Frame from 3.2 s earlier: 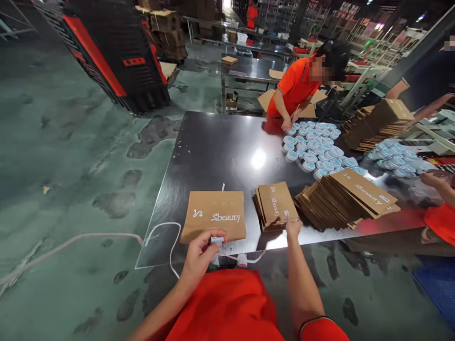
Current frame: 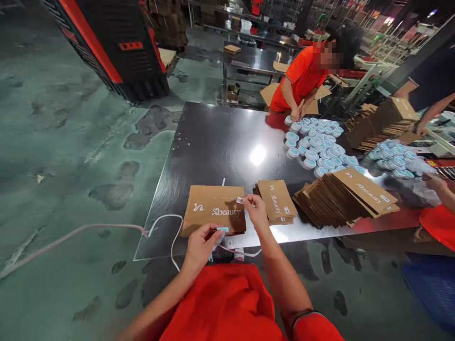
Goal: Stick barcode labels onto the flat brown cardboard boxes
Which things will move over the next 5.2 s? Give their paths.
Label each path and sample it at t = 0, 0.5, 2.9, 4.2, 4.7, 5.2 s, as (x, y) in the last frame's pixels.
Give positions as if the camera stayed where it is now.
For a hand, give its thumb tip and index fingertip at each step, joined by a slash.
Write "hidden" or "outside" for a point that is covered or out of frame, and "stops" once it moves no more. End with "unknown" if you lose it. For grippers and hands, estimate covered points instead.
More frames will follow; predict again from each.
strip of barcode labels: (221, 234) (216, 235) (217, 236) (216, 238) stops
flat brown cardboard box: (215, 208) (215, 208) (277, 201) (277, 200) (277, 200) hidden
flat brown cardboard box: hidden hidden (214, 210) (214, 210) (215, 208) (240, 203)
small white barcode label: (240, 200) (237, 199) (286, 211) (287, 210) (287, 210) hidden
small white barcode label: hidden hidden hidden (237, 202) (238, 200) (257, 202)
right hand: (242, 200)/(242, 204) (240, 198)/(239, 201) (285, 204)/(287, 205) (238, 200)/(241, 204) (238, 200)/(244, 200) unknown

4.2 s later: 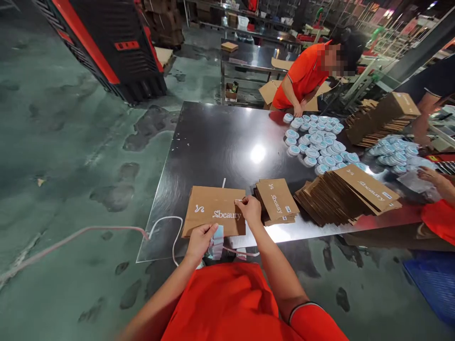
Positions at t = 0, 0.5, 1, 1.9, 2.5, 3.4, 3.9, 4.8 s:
flat brown cardboard box: (216, 209) (216, 208) (242, 203) (279, 194) (279, 194) hidden hidden hidden
flat brown cardboard box: hidden hidden (215, 210) (215, 210) (215, 210) (280, 194) stops
small white barcode label: (238, 202) (240, 200) (258, 201) (290, 203) (290, 203) hidden hidden hidden
small white barcode label: hidden hidden hidden (238, 202) (236, 202) (290, 204) stops
left hand: (220, 224)/(218, 233) (220, 229)/(219, 232) (218, 235)/(221, 228) (221, 226)/(219, 227) (220, 226)/(217, 228) (221, 233)/(219, 232) (227, 238)/(220, 223) (222, 236)/(218, 231)

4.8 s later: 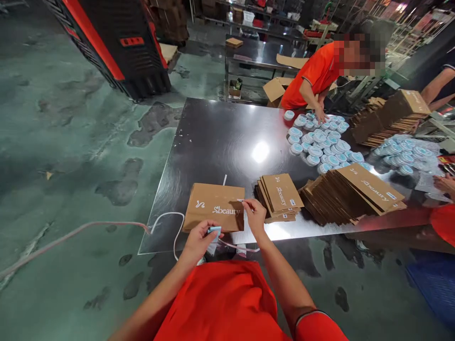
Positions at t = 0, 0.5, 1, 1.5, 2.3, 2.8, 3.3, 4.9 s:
flat brown cardboard box: (216, 206) (216, 206) (216, 206) (216, 206) (214, 207) (216, 208) (286, 185) (285, 189)
small white barcode label: (240, 201) (237, 198) (237, 199) (238, 198) (236, 198) (238, 198) (299, 197) (294, 199)
left hand: (221, 231)/(218, 226) (220, 226)/(218, 221) (219, 226)/(217, 221) (220, 226)/(218, 221) (221, 229)/(219, 225) (222, 229)/(218, 225) (220, 232)/(219, 229) (221, 220)/(221, 227)
right hand: (244, 202)/(242, 203) (241, 200)/(237, 199) (241, 200)/(236, 201) (241, 204)/(236, 198) (236, 197)/(242, 199) (241, 198)/(244, 202) (297, 192)/(296, 200) unknown

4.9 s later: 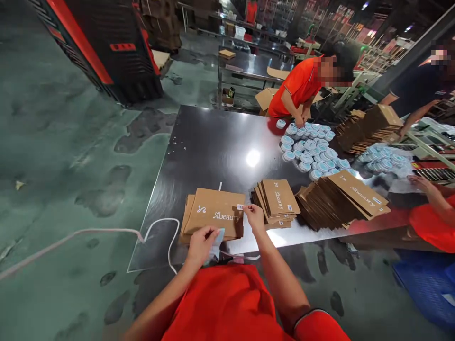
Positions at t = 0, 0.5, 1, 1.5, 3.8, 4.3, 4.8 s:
flat brown cardboard box: (216, 212) (216, 212) (218, 213) (280, 197) (279, 196) hidden hidden
flat brown cardboard box: hidden hidden hidden (213, 216) (212, 215) (279, 197) (279, 196)
small white barcode label: hidden (239, 205) (240, 206) (292, 204) (288, 205) hidden hidden
small white barcode label: hidden hidden hidden hidden (234, 206) (291, 206) (290, 205)
left hand: (220, 231)/(219, 238) (218, 228)/(216, 237) (218, 229)/(216, 235) (216, 234)/(218, 233) (213, 231)/(212, 229) (215, 230)/(216, 224) (217, 234)/(218, 233)

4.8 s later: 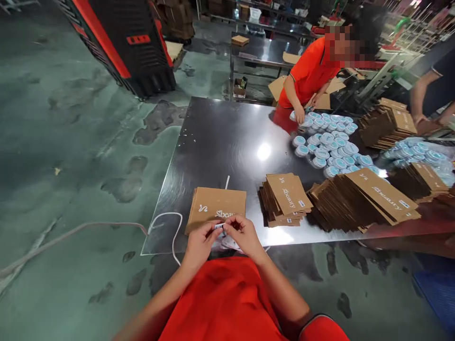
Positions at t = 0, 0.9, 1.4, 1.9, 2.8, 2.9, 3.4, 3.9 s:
flat brown cardboard box: (218, 207) (218, 207) (218, 210) (290, 194) stops
small white barcode label: (220, 225) (238, 203) (241, 204) (303, 204) stops
small white barcode label: hidden hidden hidden hidden (218, 229) (220, 228) (237, 208) (237, 205)
right hand: (223, 226)/(225, 229) (241, 202)/(242, 206) (240, 205)/(245, 204) (303, 200)/(307, 201) (222, 231)/(222, 226) (223, 231)/(224, 230) (240, 209)/(240, 213) (240, 205)/(239, 209)

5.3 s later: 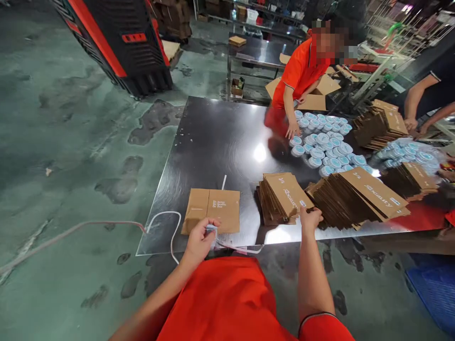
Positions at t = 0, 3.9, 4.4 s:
strip of barcode labels: (212, 234) (164, 261) (189, 237)
small white barcode label: hidden (217, 192) (219, 202)
left hand: (216, 228)/(219, 226) (166, 258)/(172, 261) (193, 228)/(195, 230)
right hand: (304, 202)/(312, 203) (215, 194)/(219, 195) (222, 200)/(222, 204)

